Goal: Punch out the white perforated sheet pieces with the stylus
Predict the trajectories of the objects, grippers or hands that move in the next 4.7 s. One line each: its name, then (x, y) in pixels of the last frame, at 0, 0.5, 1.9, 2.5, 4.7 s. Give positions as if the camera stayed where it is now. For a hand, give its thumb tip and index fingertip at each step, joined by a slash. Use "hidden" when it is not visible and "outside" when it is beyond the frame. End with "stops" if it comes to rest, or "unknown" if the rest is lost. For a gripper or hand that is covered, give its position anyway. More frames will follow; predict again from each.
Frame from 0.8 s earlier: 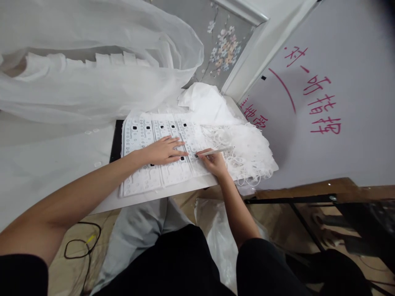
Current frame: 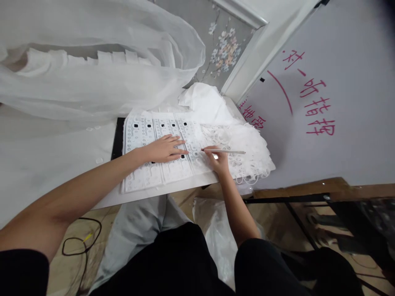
white stylus tool: (223, 151) (214, 153) (224, 151) (223, 152) (202, 126)
white perforated sheet stack: (164, 152) (164, 152) (164, 152) (164, 152) (156, 144)
left hand: (180, 156)/(188, 153) (179, 157)/(188, 153) (179, 156)/(187, 153) (179, 156)/(187, 153) (182, 157)/(183, 140)
right hand: (206, 150)/(203, 151) (199, 155)/(196, 155) (209, 152)/(206, 153) (215, 148)/(212, 148) (195, 119)/(194, 129)

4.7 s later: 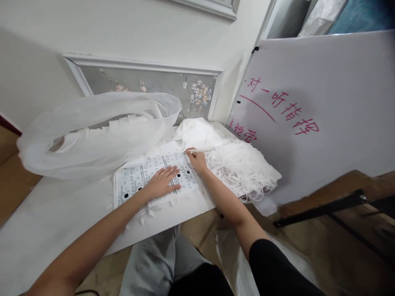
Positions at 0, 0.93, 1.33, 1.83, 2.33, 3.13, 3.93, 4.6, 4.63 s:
white stylus tool: (193, 155) (189, 179) (189, 179) (189, 188) (189, 182) (199, 167) (204, 174) stops
left hand: (181, 187)/(181, 170) (176, 181)/(175, 161) unknown
right hand: (185, 151)/(187, 159) (181, 179)/(181, 181) (182, 179)/(181, 182) (183, 184)/(179, 184) (184, 179)/(180, 180) (191, 168)/(189, 173) (195, 177)/(195, 178) stops

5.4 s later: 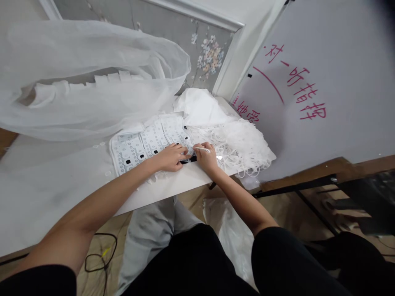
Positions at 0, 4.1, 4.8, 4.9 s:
white stylus tool: (202, 149) hidden (162, 144) (162, 145)
white perforated sheet stack: (152, 149) (168, 143) (174, 160) (174, 160)
left hand: (181, 162)/(191, 158) (145, 179)/(153, 171) (150, 166)/(151, 143) (151, 167)/(152, 143)

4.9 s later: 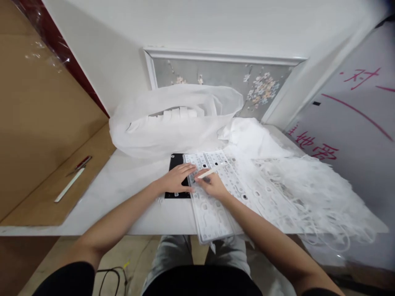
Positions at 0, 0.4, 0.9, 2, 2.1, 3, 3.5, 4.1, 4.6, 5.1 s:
white stylus tool: (206, 173) (204, 176) (206, 186) (202, 196) (201, 197) (256, 97) (214, 171) (219, 174) (219, 179) (215, 193)
white punched strips: hidden hidden hidden hidden hidden (220, 113) (191, 176) (185, 173) (193, 184) (194, 186)
left hand: (193, 193)/(197, 168) (196, 192)/(197, 167) (196, 193)/(197, 168) (195, 191)/(192, 163) (194, 190)/(191, 163) (194, 194)/(197, 169) (200, 192)/(203, 176) (189, 172)/(194, 169) (189, 181)/(195, 186) (188, 183)/(194, 188)
right hand: (195, 178)/(194, 178) (193, 181)/(193, 181) (193, 186)/(190, 186) (193, 188)/(190, 189) (193, 187)/(191, 189) (237, 98)/(234, 99) (194, 168)/(189, 171) (206, 179)/(204, 180) (205, 182)/(203, 182) (206, 185)/(200, 185)

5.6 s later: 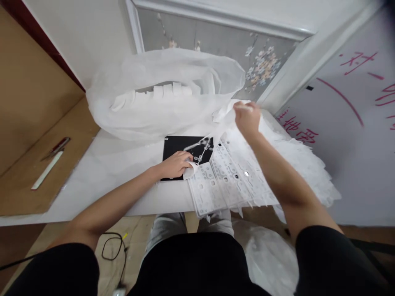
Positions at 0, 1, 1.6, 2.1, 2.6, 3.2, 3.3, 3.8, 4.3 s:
white stylus tool: (246, 106) (220, 141) (225, 145) (223, 148) (221, 149) (252, 153) (260, 148) (248, 139) (253, 131)
white punched strips: (191, 169) (194, 155) (198, 153) (195, 157) (194, 156) (212, 138) (212, 141) (203, 158) (211, 159)
left hand: (184, 166)/(191, 170) (196, 164)/(181, 169) (193, 166)/(195, 158) (194, 156)/(194, 152) (194, 155)/(194, 152) (175, 139)/(173, 132) (181, 144)/(179, 132) (200, 169)/(198, 139) (220, 169)/(213, 179)
right hand: (239, 107)/(237, 109) (199, 148)/(197, 151) (211, 146)/(209, 146) (209, 149)/(206, 148) (206, 154)/(202, 153) (231, 143)/(228, 139) (236, 138)/(232, 134) (214, 147)/(208, 147) (227, 140)/(219, 140)

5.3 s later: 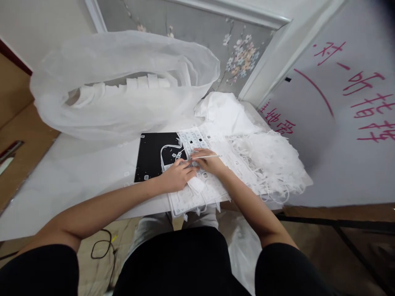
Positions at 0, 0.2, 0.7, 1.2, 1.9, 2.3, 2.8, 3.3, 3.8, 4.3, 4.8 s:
white stylus tool: (206, 157) (204, 167) (217, 106) (290, 53) (209, 159) (219, 160) (224, 157) (219, 141) (216, 146) (217, 157) (222, 149)
white punched strips: (196, 183) (196, 184) (196, 182) (193, 177) (185, 168) (183, 167) (190, 166) (204, 170) stops
left hand: (186, 176)/(195, 174) (186, 177)/(195, 174) (187, 176)/(197, 172) (192, 181)/(198, 171) (194, 171)/(189, 177) (192, 169)/(185, 172) (192, 170)/(192, 167) (206, 176)/(204, 172) (205, 172)/(206, 160) stops
right hand: (194, 158)/(190, 160) (192, 165)/(189, 162) (210, 109)/(208, 109) (247, 72)/(238, 76) (196, 164)/(190, 166) (196, 169)/(192, 170) (208, 161)/(205, 160) (206, 146)/(205, 147) (205, 151)/(203, 152) (205, 156)/(200, 157) (213, 141)/(208, 139)

